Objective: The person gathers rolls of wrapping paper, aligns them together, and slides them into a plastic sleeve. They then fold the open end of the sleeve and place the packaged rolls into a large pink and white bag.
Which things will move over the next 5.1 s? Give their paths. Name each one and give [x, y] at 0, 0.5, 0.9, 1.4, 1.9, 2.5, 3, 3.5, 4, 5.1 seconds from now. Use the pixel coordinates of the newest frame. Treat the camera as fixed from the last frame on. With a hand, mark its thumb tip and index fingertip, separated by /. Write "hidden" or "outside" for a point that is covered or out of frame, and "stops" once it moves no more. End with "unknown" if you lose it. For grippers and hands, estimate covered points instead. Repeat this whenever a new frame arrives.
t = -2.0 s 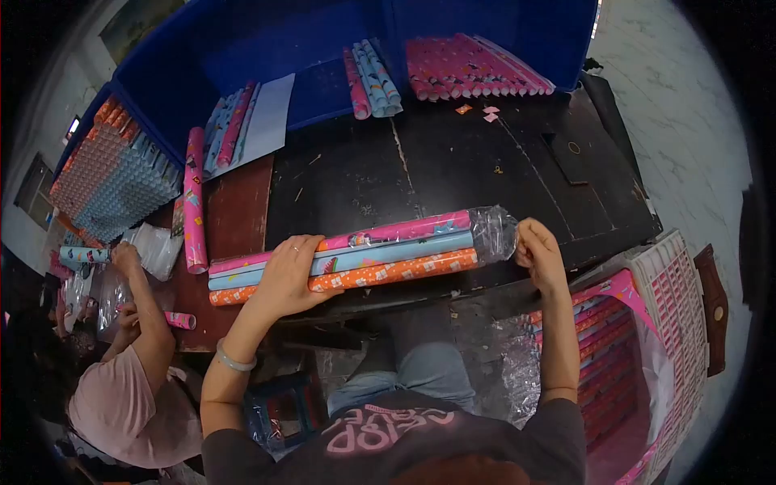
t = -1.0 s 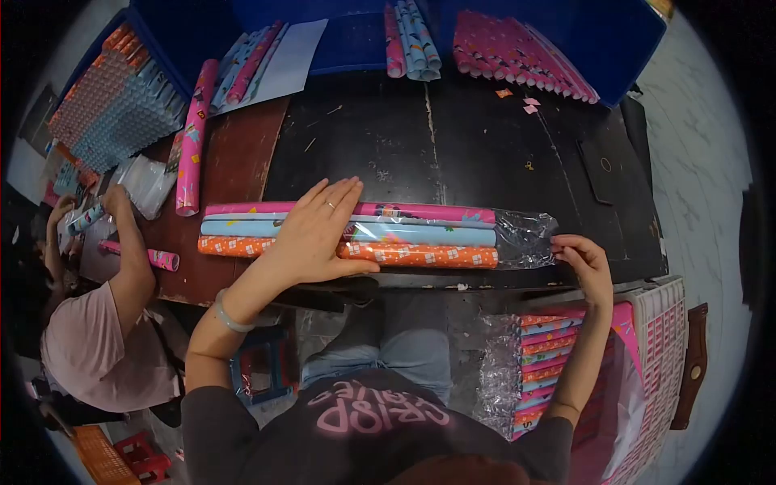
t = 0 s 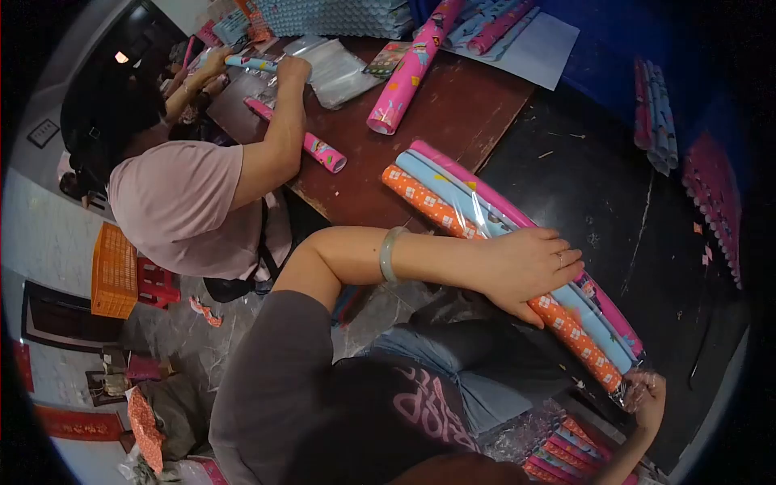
three wrapping paper rolls in a clear plastic sleeve: [533, 261] [541, 257] [544, 255] [538, 260] [530, 271] [527, 278] [531, 284] [552, 353] [577, 422] [564, 397]
left hand: [537, 320]/[578, 263] [536, 321]/[578, 263] [543, 328]/[579, 257] [551, 324]/[575, 256] [548, 325]/[581, 252] [540, 324]/[576, 254] [531, 324]/[578, 259] [494, 342]/[570, 308] [496, 335]/[571, 310] [500, 345]/[574, 339]
right hand: [636, 382]/[632, 379] [633, 370]/[632, 371] [631, 372]/[630, 377] [632, 370]/[627, 378] [620, 393]/[616, 391] [606, 395]/[598, 399] [617, 419]/[602, 403] [514, 484]/[537, 474] outside outside/[572, 479]

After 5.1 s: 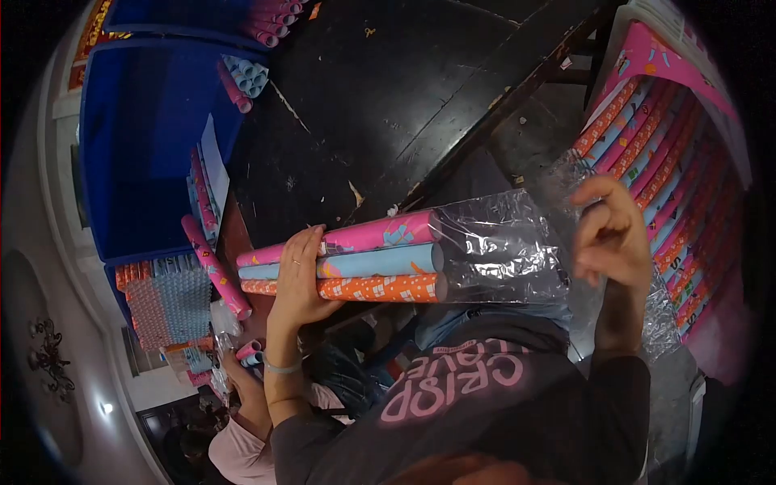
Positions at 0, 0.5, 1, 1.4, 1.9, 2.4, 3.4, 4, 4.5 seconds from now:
three wrapping paper rolls in a clear plastic sleeve: [332, 263] [337, 278] [345, 290] [490, 259] [670, 274] [687, 213] hidden hidden hidden
left hand: [344, 289]/[321, 227] [346, 289]/[322, 232] [300, 310]/[339, 262] [510, 320]/[517, 282] [655, 323]/[657, 307] [614, 286]/[613, 272] [298, 341]/[285, 322] [272, 334]/[265, 328] [274, 331]/[266, 329]
right hand: [580, 253]/[568, 194] [433, 272]/[474, 275] [493, 322]/[491, 326] [583, 376]/[583, 380] [598, 357]/[594, 357] [642, 254]/[636, 247] [564, 290]/[567, 279] [254, 282]/[259, 277] [217, 279]/[223, 270]

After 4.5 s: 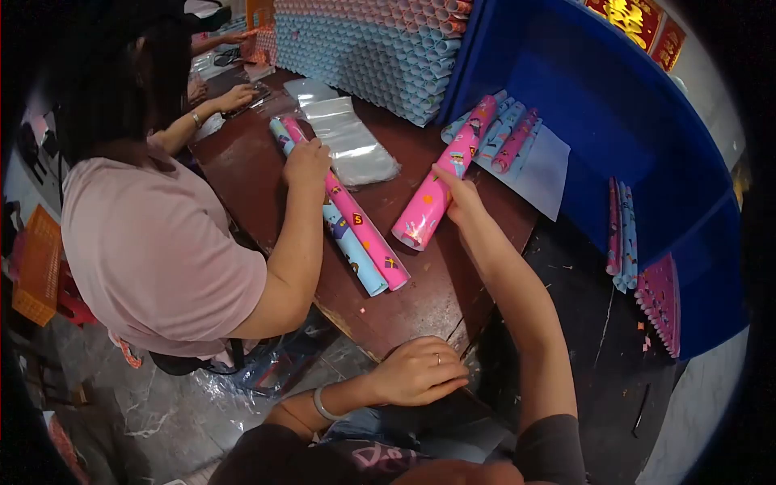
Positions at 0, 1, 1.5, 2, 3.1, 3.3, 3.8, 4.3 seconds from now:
wide pink patterned wrapping paper roll: [449, 172] [550, 303] [556, 332] [539, 336] [556, 312] [557, 305] [565, 304] [566, 297]
left hand: [460, 384]/[463, 373] [516, 337]/[531, 308] [528, 324]/[533, 299] [517, 342]/[526, 299] [528, 315]/[549, 291] [537, 305]/[551, 276] [547, 295]/[550, 274] [548, 280]/[571, 271]
right hand: [433, 166]/[436, 169] [581, 338]/[579, 311] [578, 362]/[580, 335] [533, 341]/[541, 330] [566, 311]/[570, 289] [572, 295]/[582, 274] [595, 364]/[610, 344] [567, 387]/[561, 393]

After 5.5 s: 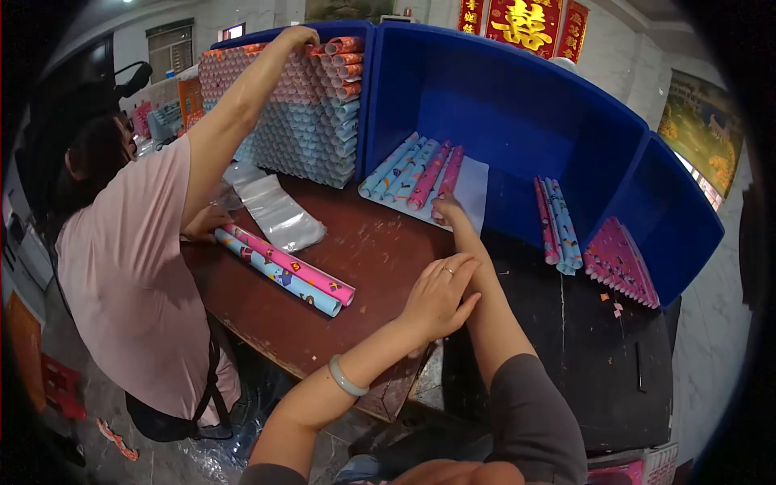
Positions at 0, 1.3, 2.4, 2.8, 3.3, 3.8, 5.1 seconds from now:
thin pink patterned wrapping paper roll: [544, 221] [499, 193] [463, 182] stops
left hand: [476, 295]/[477, 259] [474, 306]/[480, 273] [478, 308]/[484, 276] [467, 301]/[470, 272] [452, 291]/[449, 266] [450, 292]/[450, 267] [454, 295]/[456, 271]
right hand: [427, 195]/[444, 188] [495, 211]/[499, 202] [441, 192]/[456, 184] [453, 264]/[451, 230] [498, 327]/[493, 312] [500, 320]/[495, 313] [500, 324]/[495, 318]

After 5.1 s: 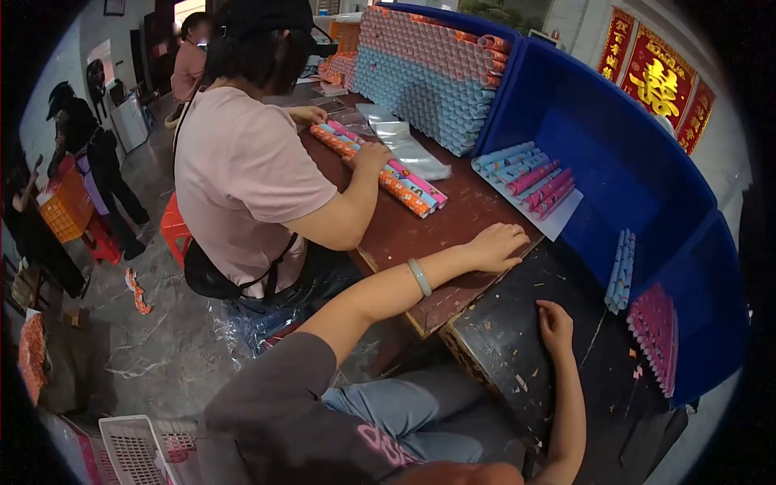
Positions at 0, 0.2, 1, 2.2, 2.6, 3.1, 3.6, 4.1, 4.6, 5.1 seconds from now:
bunch of orange, blue and pink wrapping paper rolls: [380, 167] [380, 167] [380, 167] [401, 185] [442, 211] [508, 276] [547, 313] [547, 313] [550, 313] [561, 327]
left hand: [518, 262]/[527, 243] [517, 260]/[525, 240] [518, 253]/[527, 230] [526, 226]/[531, 196] [480, 209]/[476, 197] [471, 281]/[487, 245] [493, 303]/[509, 266] [488, 299]/[504, 263] [490, 298]/[507, 262] [497, 309]/[515, 271]
right hand: [542, 309]/[541, 302] [541, 310]/[539, 303] [540, 307]/[540, 289] [422, 230]/[434, 208] [444, 241]/[449, 212] [536, 340]/[546, 299] [531, 344]/[552, 302] [498, 304]/[516, 266] [498, 301]/[519, 272] [512, 308]/[527, 284]

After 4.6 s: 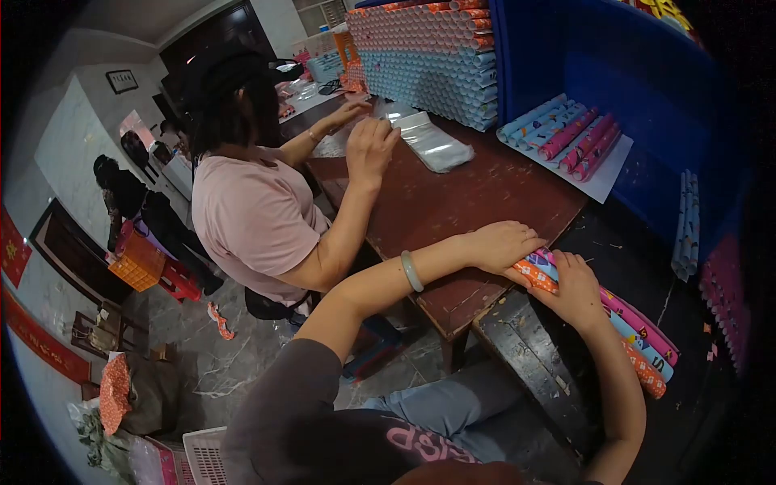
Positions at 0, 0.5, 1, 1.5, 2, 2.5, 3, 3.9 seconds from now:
bunch of orange, blue and pink wrapping paper rolls: [589, 301] [605, 317] [604, 320] [599, 327] [600, 327] [602, 331] [597, 329] [583, 327]
left hand: [524, 288]/[541, 242] [534, 299]/[552, 251] [510, 300]/[534, 240] [521, 306]/[526, 265] [520, 307]/[523, 268] [520, 313]/[535, 270] [529, 321]/[544, 273] [526, 319]/[533, 274]
right hand: [534, 290]/[557, 251] [551, 296]/[567, 264] [545, 303]/[564, 271] [540, 307]/[555, 275] [539, 307]/[554, 280] [538, 308]/[553, 278] stops

